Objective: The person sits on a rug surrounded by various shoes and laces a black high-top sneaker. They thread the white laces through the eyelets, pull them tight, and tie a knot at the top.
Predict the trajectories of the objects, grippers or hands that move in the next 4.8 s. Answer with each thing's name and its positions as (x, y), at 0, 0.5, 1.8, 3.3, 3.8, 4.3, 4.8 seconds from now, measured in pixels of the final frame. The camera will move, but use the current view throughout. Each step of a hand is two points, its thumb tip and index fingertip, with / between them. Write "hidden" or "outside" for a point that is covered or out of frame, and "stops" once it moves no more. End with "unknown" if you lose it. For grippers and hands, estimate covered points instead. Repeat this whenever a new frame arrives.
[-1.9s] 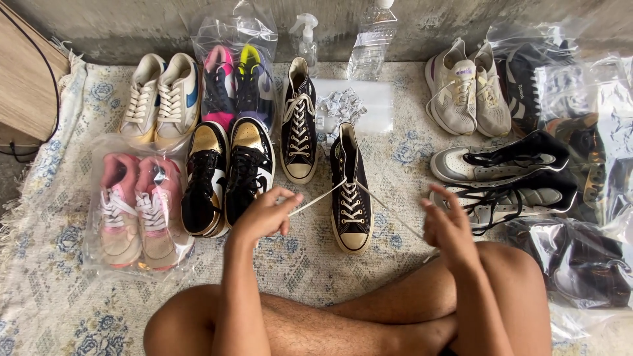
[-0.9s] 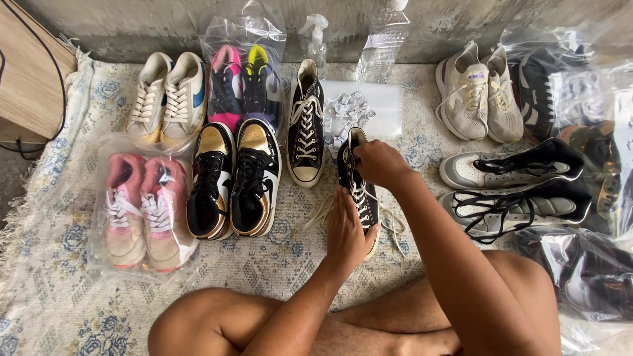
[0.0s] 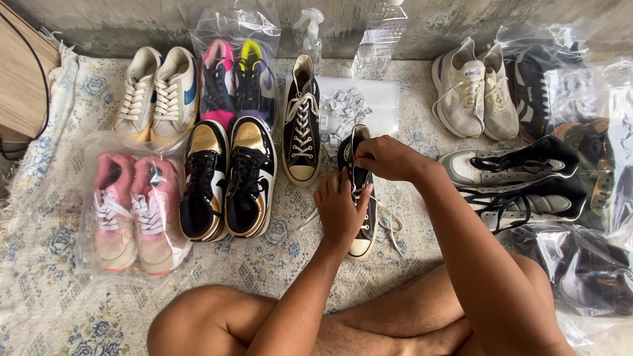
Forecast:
white shoelace: (360, 202) (360, 202) (364, 208) (386, 215) (385, 216) (369, 214) (371, 215)
left hand: (372, 185)/(347, 169) (360, 184)/(353, 180) (363, 191)/(356, 184) (369, 234)/(368, 235) (363, 258)/(354, 268) (329, 237)/(323, 230) (351, 212)/(350, 211)
right hand: (360, 164)/(364, 167) (356, 167)/(357, 169) (371, 211)/(380, 195) (376, 233)/(379, 233) (377, 239)/(382, 241) (371, 252)/(378, 255) (369, 255)/(377, 257)

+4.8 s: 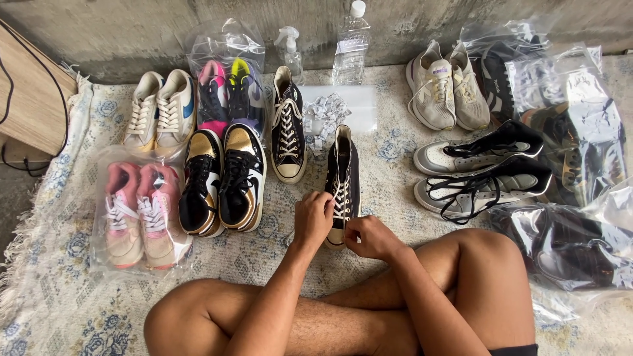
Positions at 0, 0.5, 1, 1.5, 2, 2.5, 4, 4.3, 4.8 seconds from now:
white shoelace: (340, 198) (341, 194) (343, 194) (331, 189) (326, 193) (328, 195) (337, 193) stops
left hand: (332, 204)/(331, 203) (340, 214)/(339, 218) (327, 196)/(328, 201) (233, 178)/(243, 172) (130, 195)/(143, 206) (231, 177)/(253, 199) (331, 186)/(329, 188) (322, 185)/(323, 189) (310, 184)/(313, 186)
right hand: (347, 241)/(354, 242) (346, 242)/(352, 243) (384, 217)/(379, 223) (474, 188)/(468, 208) (524, 204)/(526, 207) (558, 237)/(553, 217) (339, 200)/(342, 202) (351, 198)/(351, 204) (374, 192)/(376, 203)

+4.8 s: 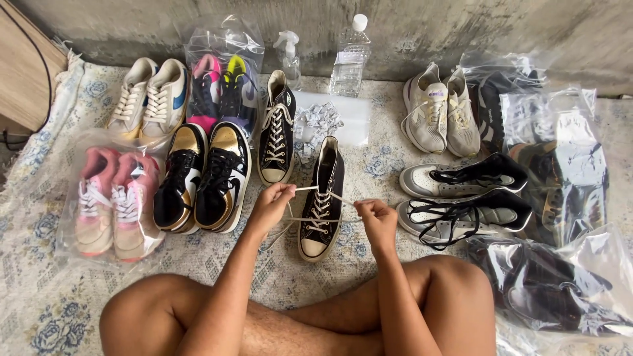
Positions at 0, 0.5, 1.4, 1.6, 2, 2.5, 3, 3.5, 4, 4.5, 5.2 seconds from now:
black high-top sneaker: (321, 201) (321, 201) (328, 194) (331, 192) (326, 198) stops
left hand: (293, 189)/(296, 191) (277, 190)/(284, 191) (343, 260)/(336, 267) (342, 264)/(334, 271) (316, 200)/(328, 187) (304, 204)/(310, 202) (330, 216)/(335, 215) (290, 216)/(293, 219) (282, 218)/(286, 212) (339, 215)/(343, 217) (318, 229)/(320, 233)
right hand: (356, 204)/(357, 215) (344, 239)/(350, 248) (329, 197)/(330, 193) (335, 196)/(334, 193) (331, 205)/(329, 202) (345, 207)/(343, 204) (334, 210)/(334, 207) (351, 204)/(350, 200) (370, 200)/(367, 195) (346, 204)/(341, 203) (358, 199)/(353, 198)

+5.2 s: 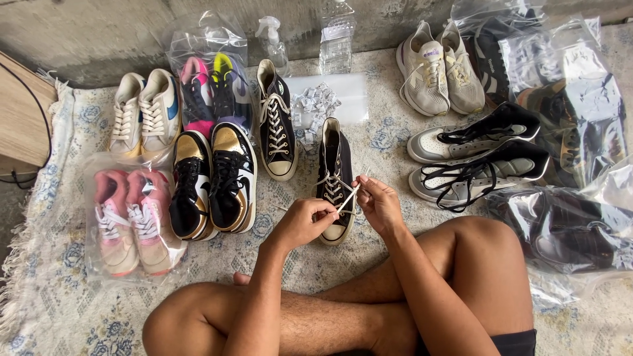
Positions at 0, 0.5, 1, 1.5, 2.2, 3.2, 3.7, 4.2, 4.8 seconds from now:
black high-top sneaker: (334, 183) (334, 183) (334, 183) (334, 183) (334, 189) (327, 195) stops
white shoelace: (336, 194) (330, 192) (330, 194) (324, 194) (339, 190) (332, 174) (328, 179) stops
left hand: (333, 218)/(336, 221) (325, 209)/(330, 213) (291, 223)/(292, 228) (273, 230)/(278, 229) (336, 166)/(329, 162) (321, 162)/(325, 169) (321, 163)/(327, 168) (316, 169)/(325, 168) (330, 169)/(332, 170)
right hand: (366, 180)/(361, 180) (355, 187)/(350, 179) (369, 178)/(369, 171) (377, 170)/(377, 169) (371, 166)/(371, 161) (339, 156)/(338, 151) (340, 158)/(339, 154) (337, 165)/(336, 159) (332, 170)/(341, 160)

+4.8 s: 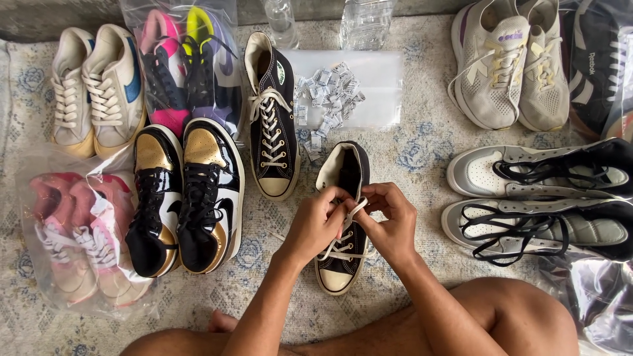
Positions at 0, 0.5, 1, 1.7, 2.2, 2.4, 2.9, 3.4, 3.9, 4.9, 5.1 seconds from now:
black high-top sneaker: (342, 220) (346, 216) (357, 210) (357, 210) (357, 210) (357, 210) (357, 210) (361, 216) (367, 214) stops
white shoelace: (347, 220) (344, 215) (342, 234) (359, 238) (359, 238) (359, 232) (372, 241) (373, 245) (365, 238) (379, 258) (378, 249)
left hand: (350, 205)/(352, 204) (315, 208)/(317, 204) (302, 222)/(306, 217) (281, 258)/(282, 254) (270, 245)/(271, 242) (270, 241)/(271, 237) (282, 258)/(283, 260) (360, 208)/(362, 202) (343, 229)/(343, 229) outside (418, 311)/(411, 307)
right hand: (351, 202)/(365, 189) (365, 199)/(378, 193) (373, 223)/(370, 231) (424, 247)/(428, 249) (375, 269)/(381, 269) (393, 245)/(396, 244) (405, 222)/(406, 234) (396, 230)/(407, 241) (390, 217)/(395, 225) (412, 241)/(402, 260) (449, 247)/(441, 264)

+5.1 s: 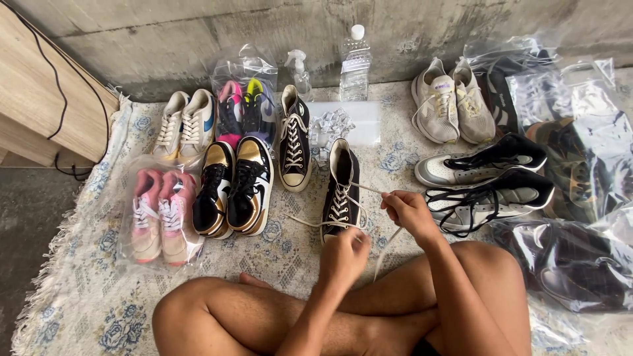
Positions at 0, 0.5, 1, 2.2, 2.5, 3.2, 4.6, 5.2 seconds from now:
white shoelace: (342, 201) (356, 195) (338, 198) (316, 198) (325, 200) (334, 203) stops
left hand: (369, 238)/(366, 243) (344, 195)/(342, 199) (323, 205)/(328, 216) (289, 198)/(290, 207) (290, 199)/(293, 206) (309, 182)/(303, 185) (303, 179)/(308, 182) (258, 164)/(262, 165)
right hand: (388, 195)/(385, 209) (381, 207)/(383, 219) (382, 217)/(391, 210) (332, 200)/(330, 180) (345, 211)/(347, 202) (362, 224)/(361, 220) (355, 231)/(358, 226) (369, 228)/(370, 225)

